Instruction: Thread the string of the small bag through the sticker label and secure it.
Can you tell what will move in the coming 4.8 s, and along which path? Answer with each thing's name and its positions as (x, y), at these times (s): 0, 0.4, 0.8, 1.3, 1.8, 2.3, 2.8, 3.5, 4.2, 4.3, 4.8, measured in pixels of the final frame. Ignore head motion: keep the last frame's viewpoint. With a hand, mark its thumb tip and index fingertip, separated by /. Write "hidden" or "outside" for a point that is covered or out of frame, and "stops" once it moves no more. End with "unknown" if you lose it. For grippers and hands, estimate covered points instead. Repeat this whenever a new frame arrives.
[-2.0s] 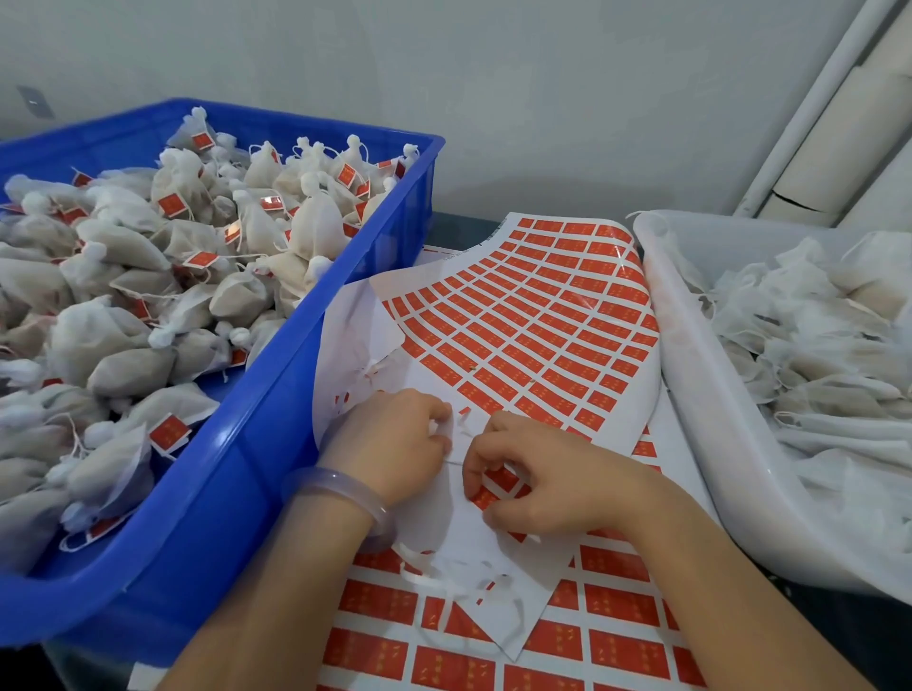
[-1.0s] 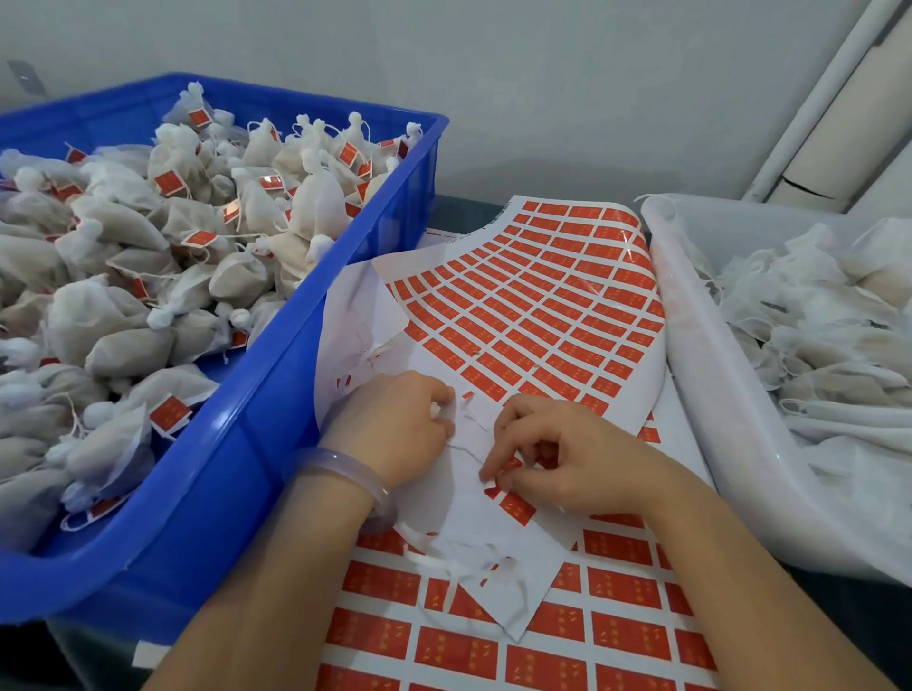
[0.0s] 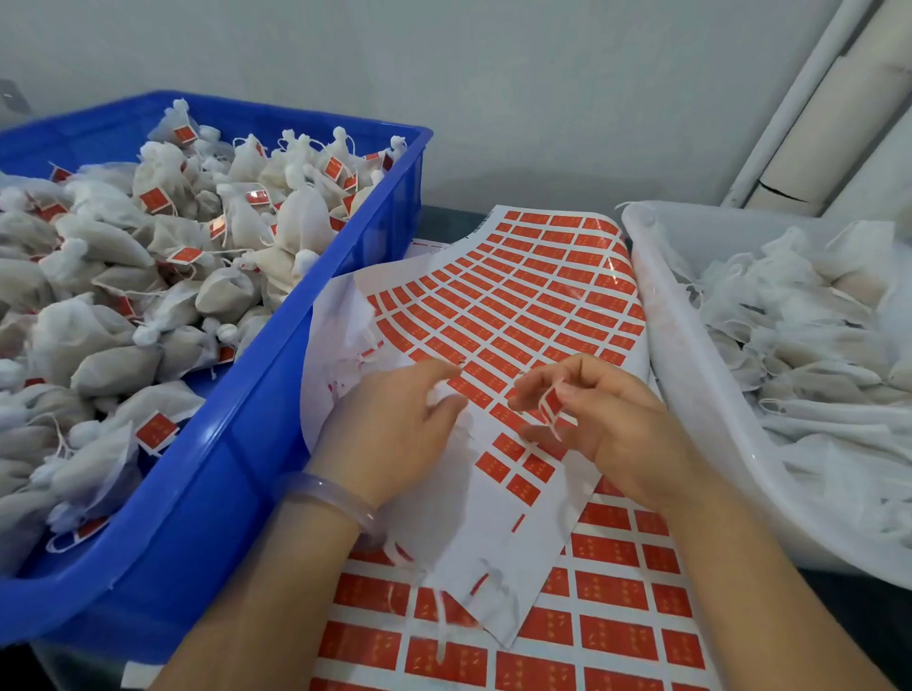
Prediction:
small white drawstring bag: hidden (461, 450) (463, 453) (469, 423) (571, 402) (477, 448) (487, 467) stops
red sticker label: (550, 406) (565, 367) (583, 354) (586, 418) (578, 391) (543, 432) (555, 377) (534, 388) (533, 372) (525, 374) (518, 372)
left hand: (462, 380)/(467, 351) (495, 360)/(521, 356) (504, 364)/(491, 338) (462, 325)/(457, 303) (470, 333)/(472, 338) (477, 350)/(505, 344) (524, 387)/(544, 346) (533, 401)/(555, 353) (534, 373)/(516, 340) (514, 372)/(510, 342) (524, 373)/(500, 341)
right hand: (543, 382)/(532, 394) (563, 357)/(563, 354) (589, 349)/(580, 342) (557, 400)/(574, 403) (555, 387)/(552, 376) (525, 414)/(527, 427) (562, 381)/(544, 369) (537, 391)/(525, 375) (542, 381)/(550, 351) (537, 378)/(550, 335) (541, 380)/(519, 366)

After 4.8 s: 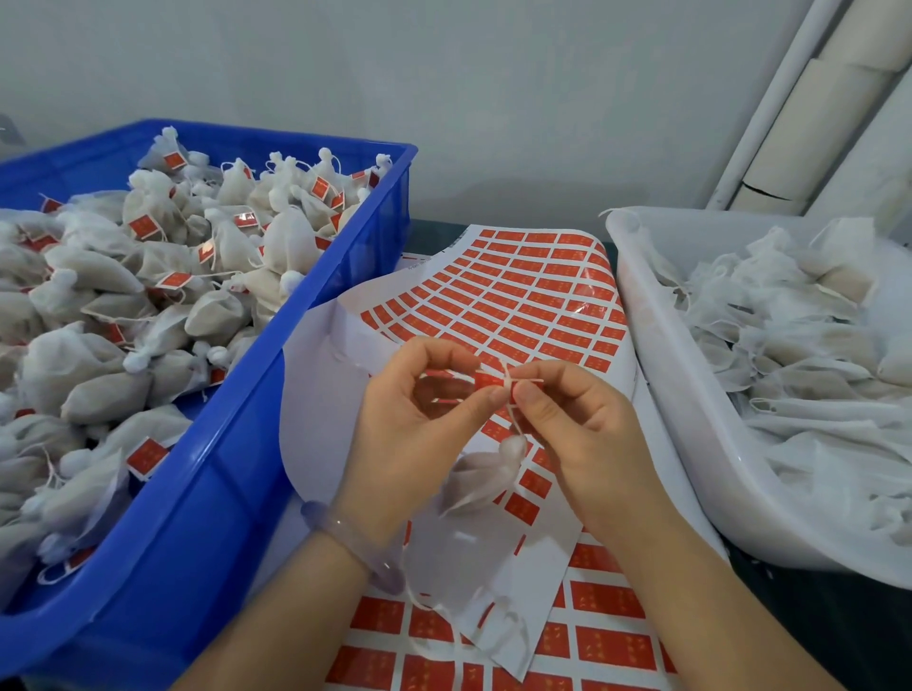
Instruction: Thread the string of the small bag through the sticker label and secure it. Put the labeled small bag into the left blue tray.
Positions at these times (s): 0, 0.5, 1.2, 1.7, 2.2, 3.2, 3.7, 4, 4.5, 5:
small white drawstring bag: (480, 479) (477, 473) (476, 471) (475, 473) (476, 475) (476, 475) (471, 476) (472, 470) (319, 176) (331, 223)
red sticker label: (503, 383) (505, 382) (506, 381) (505, 382) (506, 382) (503, 390) (488, 389) (482, 375) (420, 313) (368, 261)
left hand: (508, 385)/(484, 353) (496, 389)/(502, 363) (493, 379)/(502, 360) (491, 381)/(500, 361) (496, 386)/(500, 367) (491, 385)/(495, 368) (471, 373)/(477, 377) (451, 350)/(464, 353) (476, 368)/(478, 345) (452, 404)/(491, 390)
right hand: (525, 391)/(504, 377) (518, 393)/(518, 375) (518, 388)/(516, 376) (518, 389)/(519, 374) (515, 389)/(518, 361) (526, 379)/(518, 361) (455, 438)/(464, 401) (465, 435)/(464, 418) (344, 164)/(330, 158) (419, 220)/(415, 207)

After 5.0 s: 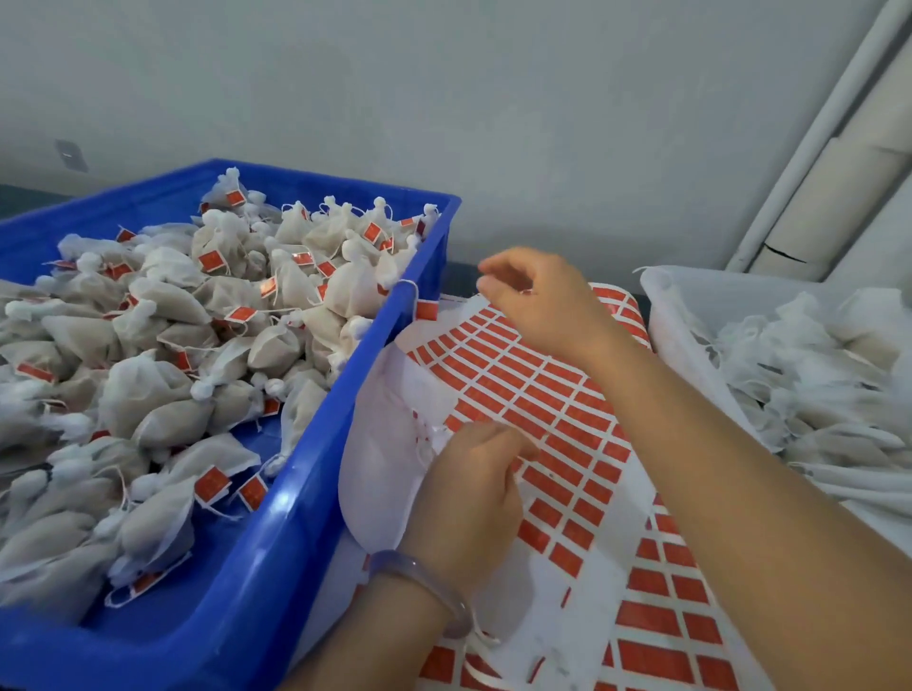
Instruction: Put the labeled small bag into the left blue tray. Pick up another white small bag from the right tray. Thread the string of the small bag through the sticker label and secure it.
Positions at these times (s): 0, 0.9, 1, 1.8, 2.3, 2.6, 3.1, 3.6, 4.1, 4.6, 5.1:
small white drawstring bag: hidden (885, 557) (885, 557) (849, 528) (844, 459) (769, 351) (542, 444) (536, 490) (539, 486) (535, 469) (532, 497)
left hand: (503, 453)/(540, 441) (574, 474)/(578, 442) (575, 474)/(579, 442) (570, 478)/(582, 450) (568, 475)/(580, 450) (567, 430)/(569, 423) (510, 405)/(510, 386) (526, 424)/(535, 409) (468, 383)/(477, 382) (482, 373)/(492, 355) (560, 451)/(560, 431)
right hand: (479, 276)/(473, 263) (752, 455)/(741, 436) (774, 476)/(763, 456) (821, 474)/(822, 471) (909, 416)/(903, 407) (854, 269)/(870, 264) (571, 396)/(576, 391) (532, 447)/(532, 405) (526, 433)/(520, 425) (577, 417)/(569, 410) (616, 421)/(577, 414)

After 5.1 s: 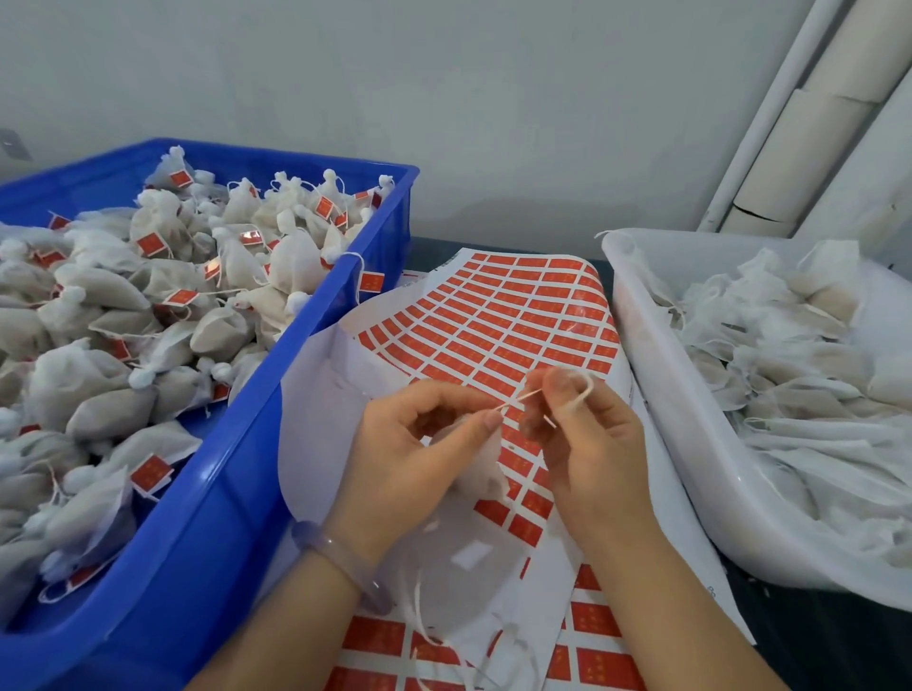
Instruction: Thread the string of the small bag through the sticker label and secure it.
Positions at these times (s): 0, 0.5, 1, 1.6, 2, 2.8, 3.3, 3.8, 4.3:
small white drawstring bag: (479, 463) (491, 472) (499, 454) (504, 454) (494, 452) (466, 456) (497, 486) (484, 472) (486, 469)
left hand: (497, 413)/(501, 394) (505, 407)/(512, 421) (504, 446)/(507, 427) (478, 423)/(489, 432) (491, 430)/(487, 397) (470, 399)/(490, 396) (514, 429)/(515, 446) (478, 413)/(500, 417) (482, 408)/(503, 420)
right hand: (551, 378)/(517, 375) (579, 380)/(543, 383) (496, 411)/(481, 413) (505, 403)/(501, 408) (489, 410)/(489, 408) (462, 433)/(451, 428) (501, 415)/(485, 416) (488, 420)/(473, 403) (483, 424)/(475, 432)

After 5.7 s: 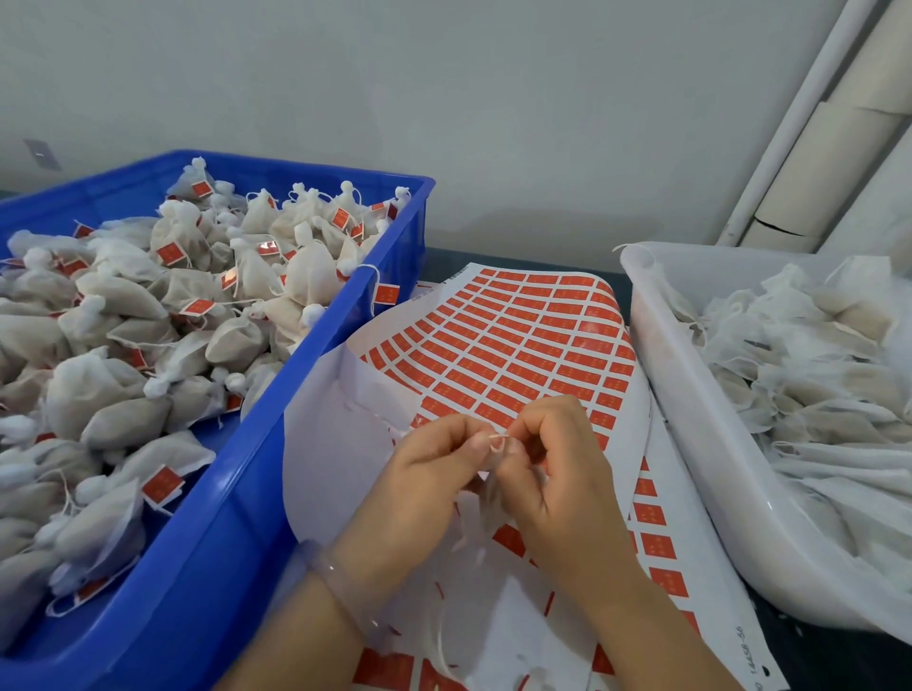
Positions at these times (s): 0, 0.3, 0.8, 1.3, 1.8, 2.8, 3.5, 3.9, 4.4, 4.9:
small white drawstring bag: (492, 496) (500, 492) (496, 503) (501, 469) (515, 509) (519, 491) (499, 520) (486, 530) (484, 526) (492, 530)
left hand: (494, 431)/(518, 451) (485, 426)/(518, 434) (492, 431)/(522, 442) (500, 439)/(516, 435) (524, 506)/(521, 478) (536, 489)/(526, 448) (504, 448)/(508, 454) (498, 463)/(511, 486) (496, 456)/(510, 476) (508, 454)/(526, 475)
right hand: (498, 436)/(502, 440) (499, 437)/(501, 420) (499, 453)/(500, 444) (517, 435)/(505, 428) (517, 451)/(511, 447) (516, 443)/(518, 449) (523, 432)/(517, 441) (539, 412)/(526, 429) (547, 410)/(540, 441) (557, 403)/(509, 423)

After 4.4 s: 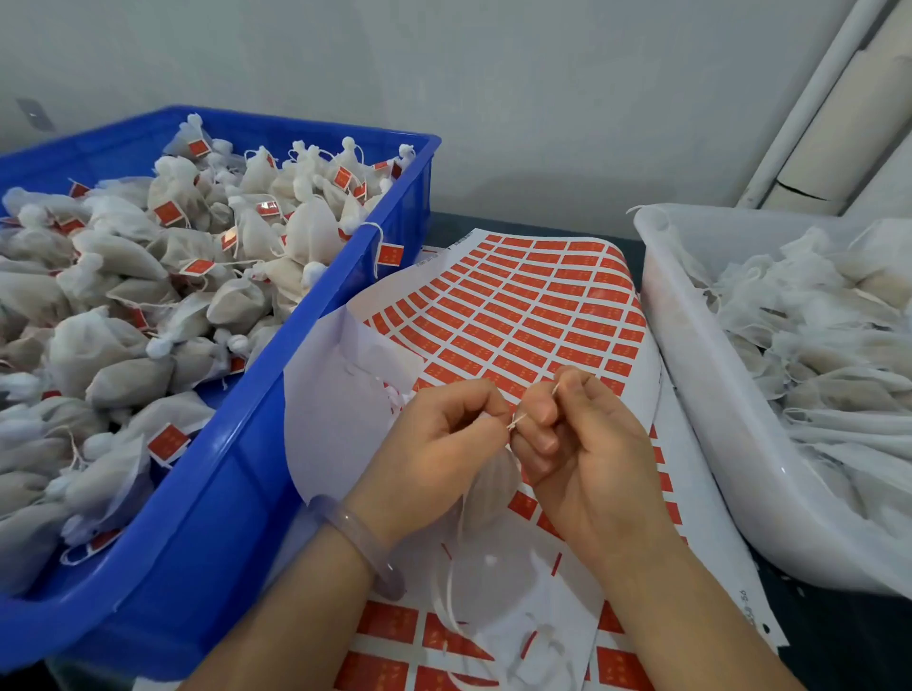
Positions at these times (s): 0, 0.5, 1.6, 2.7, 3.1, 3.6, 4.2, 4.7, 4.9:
small white drawstring bag: (489, 484) (496, 489) (443, 443) (454, 450) (453, 453) (455, 455) (454, 454) stops
left hand: (502, 415)/(515, 436) (514, 414)/(532, 435) (412, 366)/(429, 370) (432, 373)/(451, 352) (432, 373)/(451, 357) (448, 374)/(460, 391) (445, 368)/(454, 365) stops
right hand: (554, 371)/(548, 400) (565, 365)/(516, 383) (501, 523)/(481, 490) (503, 521)/(467, 442) (503, 524)/(466, 451) (503, 520)/(462, 441) (499, 496)/(469, 466) (501, 489)/(480, 477) (500, 495)/(487, 490)

